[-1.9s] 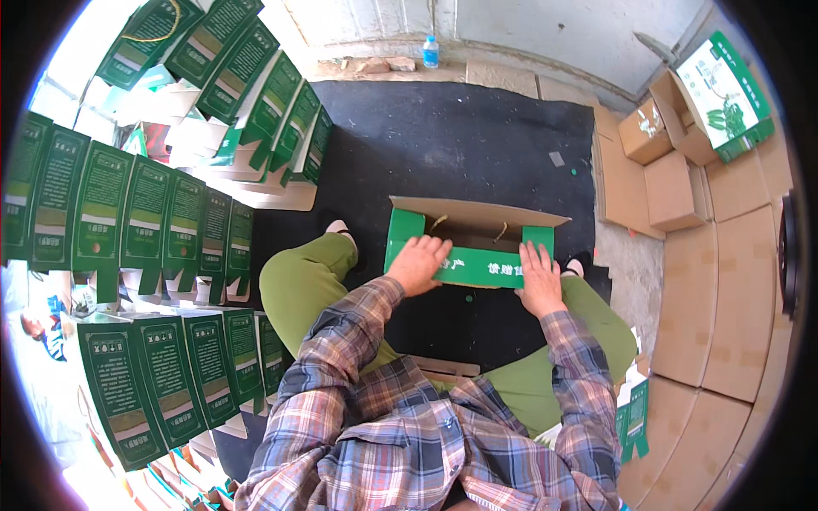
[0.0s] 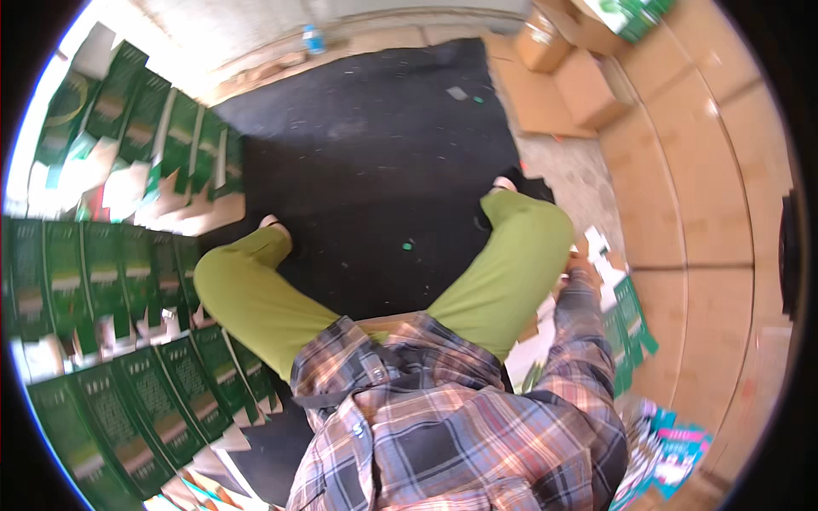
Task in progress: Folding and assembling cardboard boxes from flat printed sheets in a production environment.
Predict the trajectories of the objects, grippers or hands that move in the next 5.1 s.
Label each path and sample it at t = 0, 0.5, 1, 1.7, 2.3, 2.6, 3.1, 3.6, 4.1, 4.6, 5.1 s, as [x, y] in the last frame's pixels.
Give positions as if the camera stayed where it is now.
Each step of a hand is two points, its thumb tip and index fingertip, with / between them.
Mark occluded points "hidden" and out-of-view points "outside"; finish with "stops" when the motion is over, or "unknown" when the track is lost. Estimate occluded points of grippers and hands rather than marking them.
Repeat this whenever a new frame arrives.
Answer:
green and white printed cardboard box: [613, 322] [613, 322] [607, 342] [637, 303] [440, 160] [381, 183] [374, 198] [377, 201] [371, 187] [378, 192] [365, 195]
right hand: [564, 250]/[563, 248] [538, 351]/[535, 353] [523, 372]/[516, 370] [628, 300]/[617, 298] [583, 157]/[562, 155] [534, 124]/[521, 143] [460, 140]/[521, 109] [492, 144]/[515, 107] [503, 171]/[497, 130] [516, 188]/[513, 149] [474, 198]/[471, 173]

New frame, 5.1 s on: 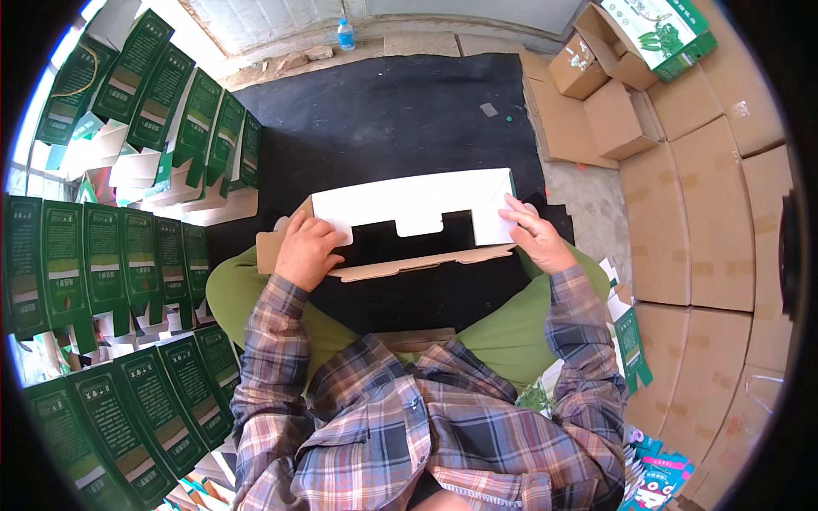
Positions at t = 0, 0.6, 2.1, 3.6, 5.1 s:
green and white printed cardboard box: [412, 224] [409, 223] [423, 240] [415, 227] [410, 225]
left hand: [338, 256]/[339, 238] [357, 265]/[339, 227] [319, 218]/[336, 222] [345, 242]/[333, 216] [364, 261]/[368, 222]
right hand: [509, 233]/[503, 204] [499, 226]/[496, 213] [509, 196]/[499, 207] [500, 220]/[503, 206] [474, 250]/[463, 214]

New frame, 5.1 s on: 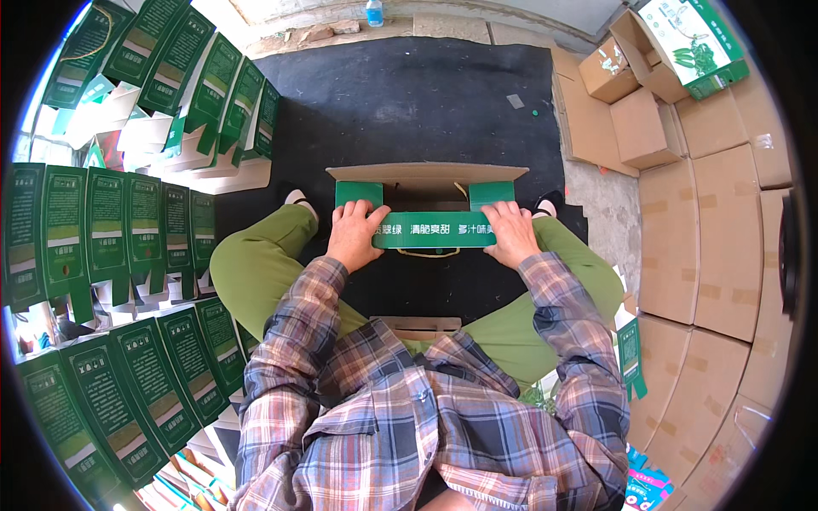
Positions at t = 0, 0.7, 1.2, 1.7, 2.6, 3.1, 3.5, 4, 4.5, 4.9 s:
green and white printed cardboard box: [428, 211] [430, 206] [341, 100] hidden hidden hidden hidden hidden hidden hidden
green and white printed cardboard box: [625, 351] [625, 351] [625, 351] [625, 351] [625, 351] [625, 351] [625, 351] [612, 369] [613, 364] [631, 362]
left hand: [378, 243]/[385, 204] [408, 251]/[406, 209] [329, 194]/[276, 147] unknown
right hand: [491, 243]/[484, 205] [496, 239]/[490, 188] [538, 169]/[550, 147] [521, 169]/[522, 153] [523, 178]/[525, 166] [610, 190]/[609, 184] [541, 352]/[538, 354] [541, 381]/[531, 379] [542, 381]/[536, 378] [586, 372]/[580, 365]

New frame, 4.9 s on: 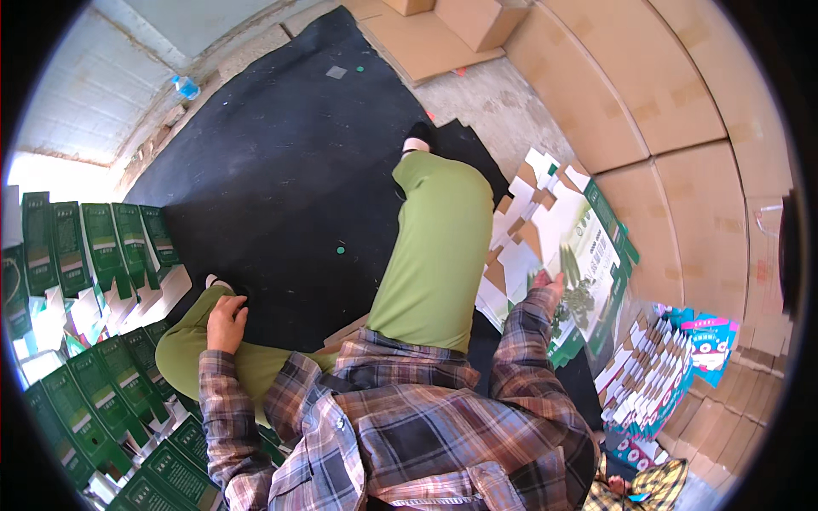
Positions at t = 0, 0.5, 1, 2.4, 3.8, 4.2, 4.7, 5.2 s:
green and white printed cardboard box: [575, 249] [385, 114] [219, 233] [217, 244] [227, 263] [236, 260] [270, 280] [227, 232]
left hand: [244, 308]/[243, 295] [229, 292]/[222, 275] [174, 304]/[166, 300] [193, 282]/[186, 272] [212, 283]/[195, 273] [233, 266]/[199, 246] [193, 270]/[205, 272] [189, 278]/[196, 268]
right hand: [565, 270]/[555, 265] [551, 160]/[534, 146] [402, 91]/[392, 113] [339, 141]/[319, 102] [306, 194]/[294, 157] [305, 202]/[294, 162] [341, 140]/[351, 156] [340, 126]/[343, 135]

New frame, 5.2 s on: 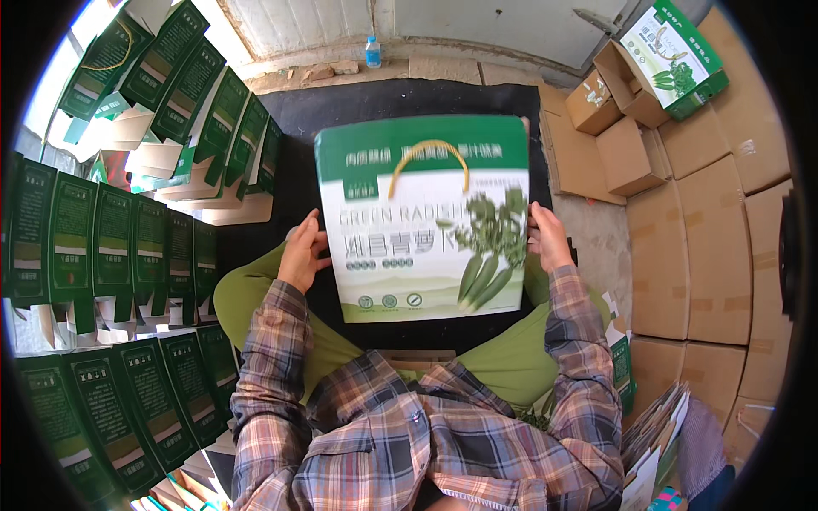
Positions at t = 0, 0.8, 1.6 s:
green and white printed cardboard box: [424, 220] [419, 237] [422, 237]
left hand: [318, 219]/[321, 213] [339, 227]/[323, 197] [323, 228]/[335, 194]
right hand: [533, 202]/[522, 207] [512, 221]/[509, 224] [510, 225]/[514, 213]

